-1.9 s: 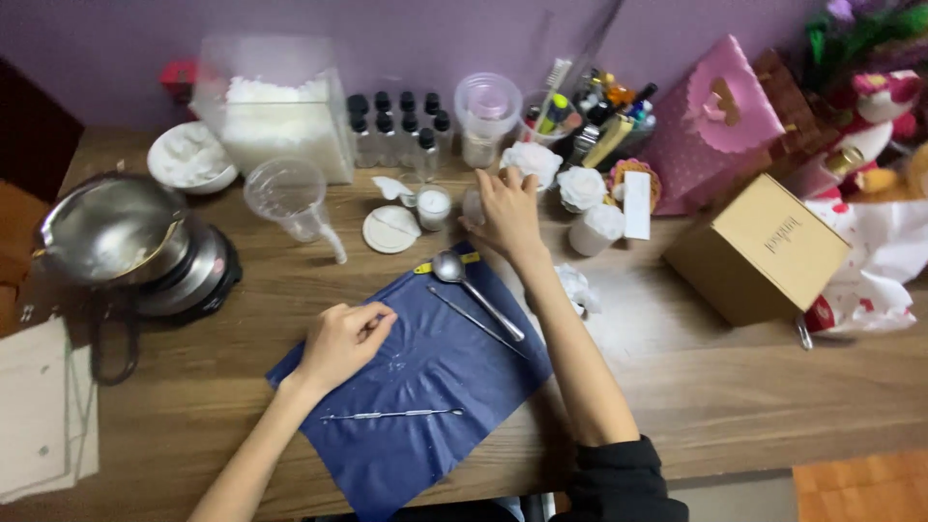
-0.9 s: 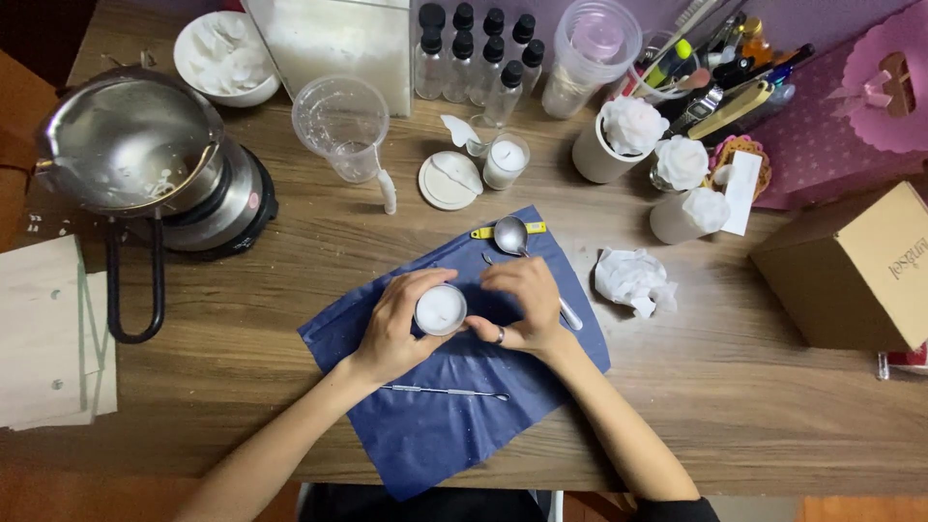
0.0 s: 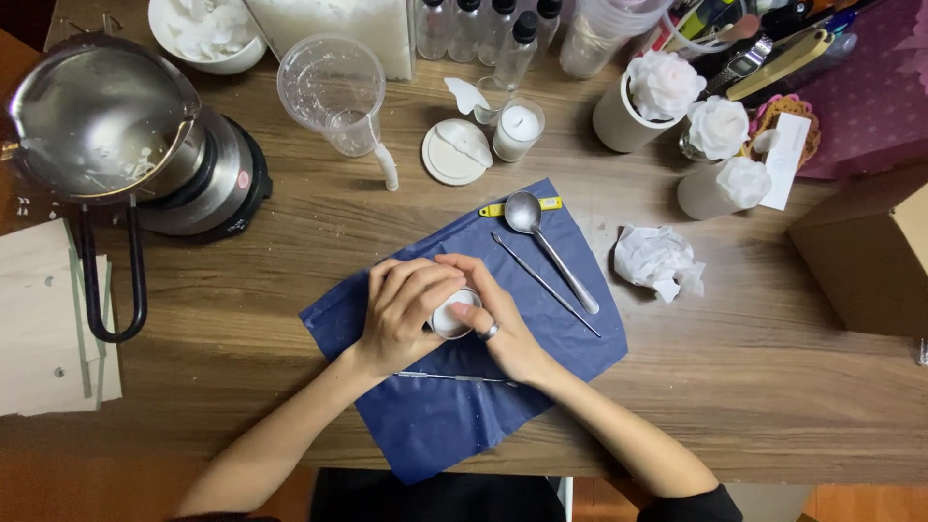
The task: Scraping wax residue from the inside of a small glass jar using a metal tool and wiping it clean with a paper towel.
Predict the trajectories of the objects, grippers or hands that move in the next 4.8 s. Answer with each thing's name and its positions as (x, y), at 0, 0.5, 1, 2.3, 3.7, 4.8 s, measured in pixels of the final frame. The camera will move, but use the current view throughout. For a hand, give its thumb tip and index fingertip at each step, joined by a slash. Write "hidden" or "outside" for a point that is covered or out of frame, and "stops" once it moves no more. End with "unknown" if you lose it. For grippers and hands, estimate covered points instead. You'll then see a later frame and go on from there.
small glass jar of white wax: (454, 312) (461, 317) (463, 316) (447, 309) (402, 301) (440, 291)
long double-ended metal spatula tool: (454, 377) (454, 377) (454, 377) (454, 377) (454, 377) (556, 227)
left hand: (463, 306)/(464, 279) (464, 308)/(472, 282) (467, 309)/(472, 282) (471, 315)/(452, 270) (453, 308)/(416, 269) (467, 298)/(453, 268)
right hand: (453, 304)/(439, 255) (447, 309)/(440, 256) (451, 309)/(442, 260) (467, 296)/(441, 261) (478, 348)/(484, 335) (566, 223)/(561, 217)

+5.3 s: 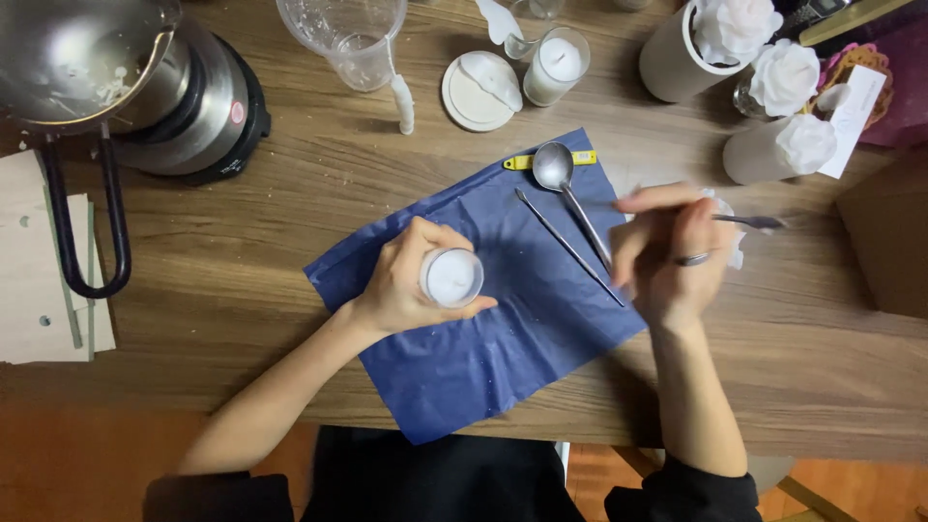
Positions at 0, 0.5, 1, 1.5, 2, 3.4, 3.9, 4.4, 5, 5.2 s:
small glass jar of white wax: (452, 277) (479, 269) (449, 250) (463, 263) (457, 259) stops
long double-ended metal spatula tool: (696, 218) (611, 202) (570, 233) (560, 311) (549, 327) (534, 324) (533, 321) (537, 313) (554, 314) (556, 318)
left hand: (488, 302)/(451, 249) (504, 302)/(493, 241) (482, 265)/(448, 228) (491, 271)/(471, 234) (490, 274)/(463, 232) (487, 275)/(462, 234) (488, 276)/(461, 233) (486, 277)/(460, 234) (468, 285)/(464, 225) (473, 276)/(473, 217)
right hand: (726, 209)/(630, 202) (654, 165)/(628, 183) (532, 231)/(517, 224) (519, 305)/(521, 295) (499, 315)/(488, 297) (483, 305)/(473, 291) (487, 302)/(473, 289) (487, 295)/(476, 285) (509, 305)/(494, 288) (512, 308)/(493, 291)

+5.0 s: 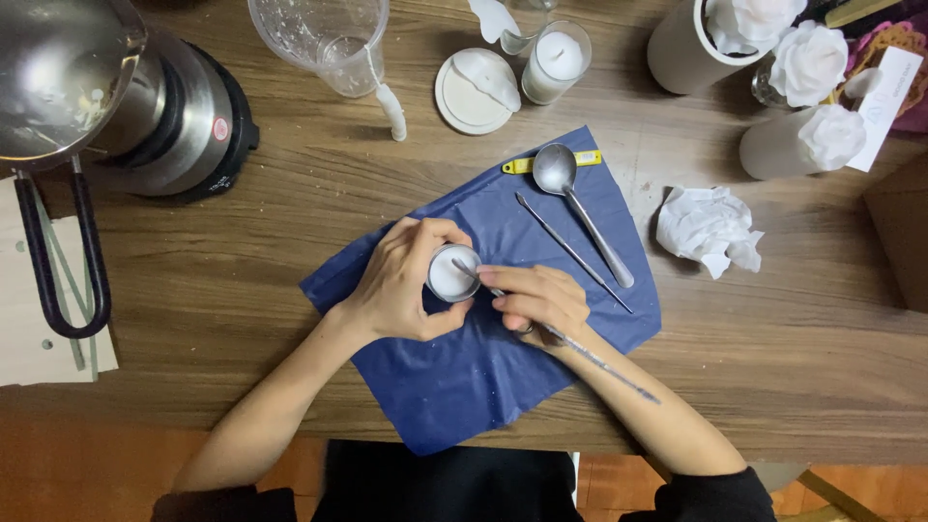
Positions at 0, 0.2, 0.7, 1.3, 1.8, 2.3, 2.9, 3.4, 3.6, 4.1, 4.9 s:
long double-ended metal spatula tool: (555, 332) (556, 339) (540, 352) (536, 355) (539, 351) (552, 337) (538, 344) (541, 340) (545, 336) (563, 336) (532, 363)
left hand: (465, 301)/(458, 241) (471, 292)/(467, 233) (477, 290)/(478, 241) (482, 290)/(480, 239) (484, 291)/(479, 240) (474, 293)/(475, 241) (472, 291)/(478, 246) (473, 292)/(479, 247) (475, 291)/(480, 248) (488, 295)/(472, 243) (491, 308)/(470, 223)
right hand: (506, 326)/(492, 305) (508, 332)/(489, 311) (491, 334)/(475, 317) (486, 334)/(475, 318) (488, 328)/(478, 314) (505, 327)/(488, 305) (490, 325)/(477, 312) (486, 319)/(478, 307) (491, 317)/(479, 304) (504, 334)/(491, 309) (483, 349)/(474, 326)

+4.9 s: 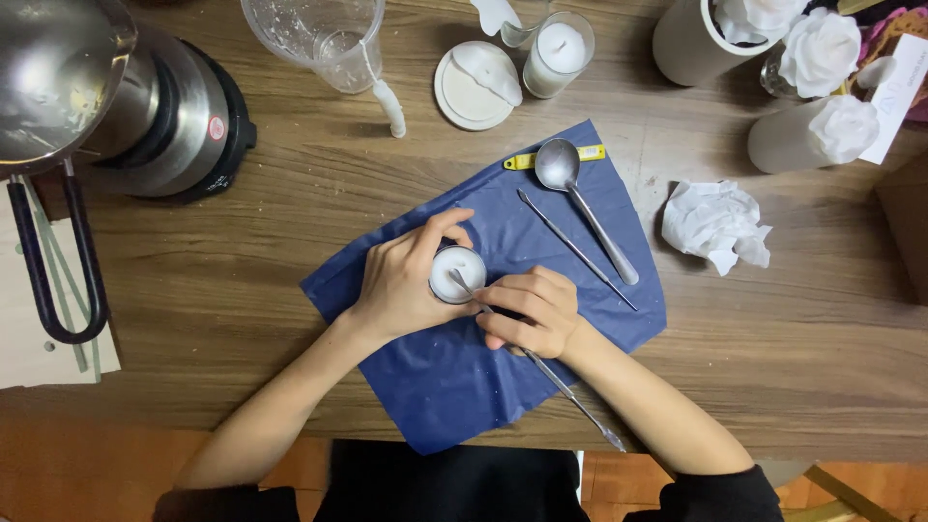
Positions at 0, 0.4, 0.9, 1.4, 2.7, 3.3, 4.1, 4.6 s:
long double-ended metal spatula tool: (536, 360) (533, 359) (532, 363) (547, 357) (550, 361) (543, 365) (549, 359) (568, 343)
left hand: (494, 304)/(473, 218) (486, 298)/(478, 222) (491, 297)/(478, 225) (487, 307)/(481, 237) (480, 305)/(490, 227) (478, 302)/(485, 239) (466, 292)/(477, 237) (493, 308)/(470, 227)
right hand: (487, 346)/(477, 322) (483, 343)/(476, 319) (480, 341)/(475, 321) (494, 339)/(483, 316) (497, 343)/(484, 319) (497, 348)/(483, 325) (499, 339)/(484, 318) (515, 335)/(498, 310)

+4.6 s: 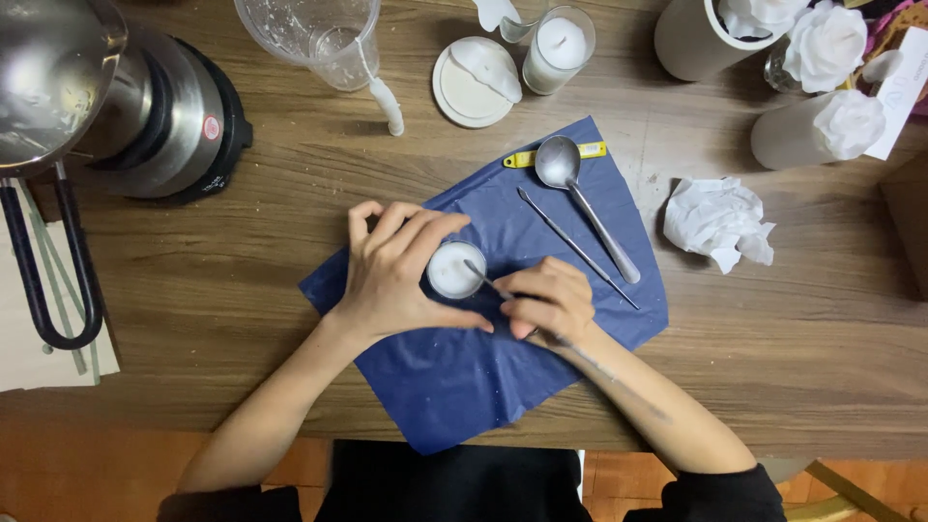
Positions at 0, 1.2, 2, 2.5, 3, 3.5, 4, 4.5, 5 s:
long double-ended metal spatula tool: (567, 342) (591, 222) (568, 215) (566, 213) (562, 215) (559, 214) (562, 215) (560, 214) (559, 224)
left hand: (492, 307)/(467, 225) (489, 299)/(484, 236) stops
right hand: (514, 334)/(496, 309) (526, 253)/(512, 251) (507, 241)/(500, 250) (508, 237)/(499, 250) (507, 240)/(499, 253) (506, 238)/(497, 253) (508, 236)/(497, 254) (509, 234)/(498, 251) (499, 244)/(494, 257)

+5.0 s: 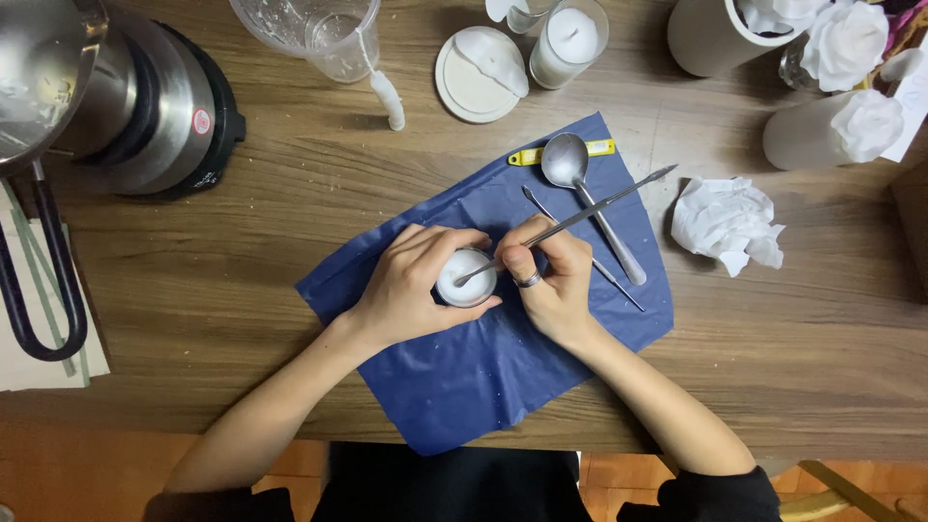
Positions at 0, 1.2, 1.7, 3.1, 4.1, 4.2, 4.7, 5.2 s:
long double-ended metal spatula tool: (566, 225) (561, 225) (570, 219) (571, 226) (581, 222) (585, 226) (589, 230) (587, 246)
left hand: (491, 294)/(486, 238) (493, 294)/(487, 237) (492, 294)/(488, 238) (493, 296)/(489, 238) (496, 292)/(459, 258) (494, 290)/(460, 256) (490, 289)/(468, 254) (487, 292)/(477, 252)
right hand: (504, 245)/(497, 258) (500, 248)/(496, 254) (508, 241)/(501, 249) (505, 250)/(502, 257) (518, 247)/(509, 265) (520, 250)/(510, 267) (520, 255)/(506, 270) (515, 267)/(507, 275)

